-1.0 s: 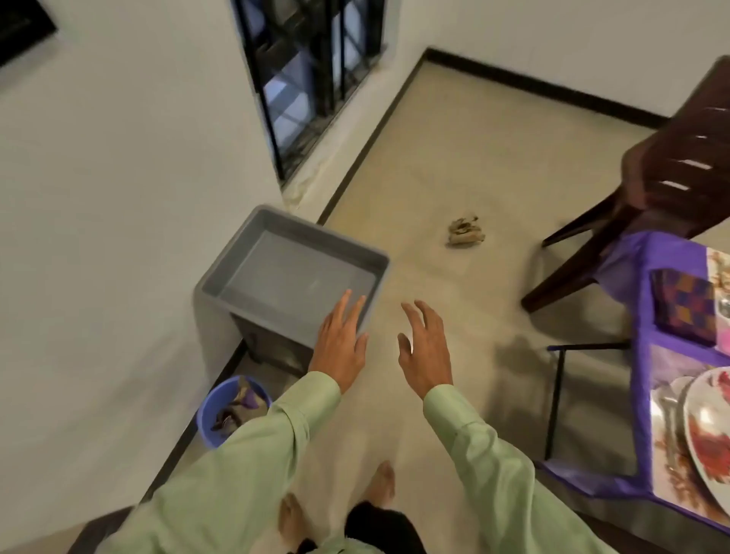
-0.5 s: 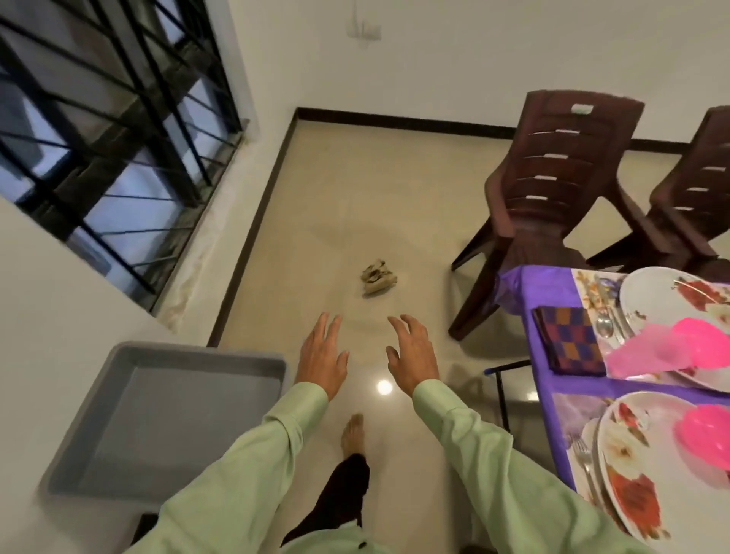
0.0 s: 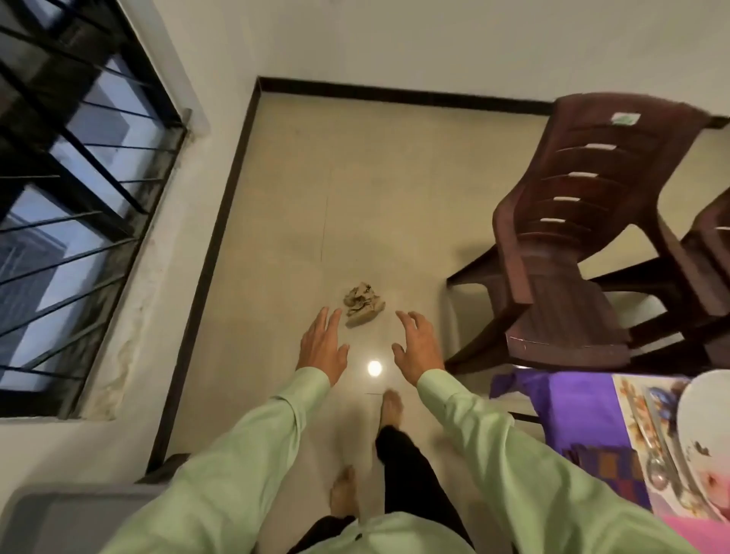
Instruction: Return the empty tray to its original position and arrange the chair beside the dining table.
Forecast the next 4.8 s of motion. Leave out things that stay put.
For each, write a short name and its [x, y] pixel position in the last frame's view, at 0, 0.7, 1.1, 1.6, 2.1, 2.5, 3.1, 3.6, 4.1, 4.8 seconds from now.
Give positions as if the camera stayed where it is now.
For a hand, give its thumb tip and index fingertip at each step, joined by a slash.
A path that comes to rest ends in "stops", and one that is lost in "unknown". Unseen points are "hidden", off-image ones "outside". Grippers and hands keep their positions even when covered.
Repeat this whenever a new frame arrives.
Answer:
crumpled brown paper bag: [363, 305] [366, 298] [365, 298] [335, 236] [175, 303] outside outside outside outside outside
left hand: [345, 344]/[337, 307] [363, 279]/[354, 276] [363, 287]/[361, 293] [333, 229]/[329, 229] [171, 315]/[161, 308] outside unknown
right hand: [396, 346]/[400, 313] [375, 291]/[387, 295] [370, 287]/[375, 283] [347, 224]/[351, 215] [194, 300]/[193, 264] outside unknown

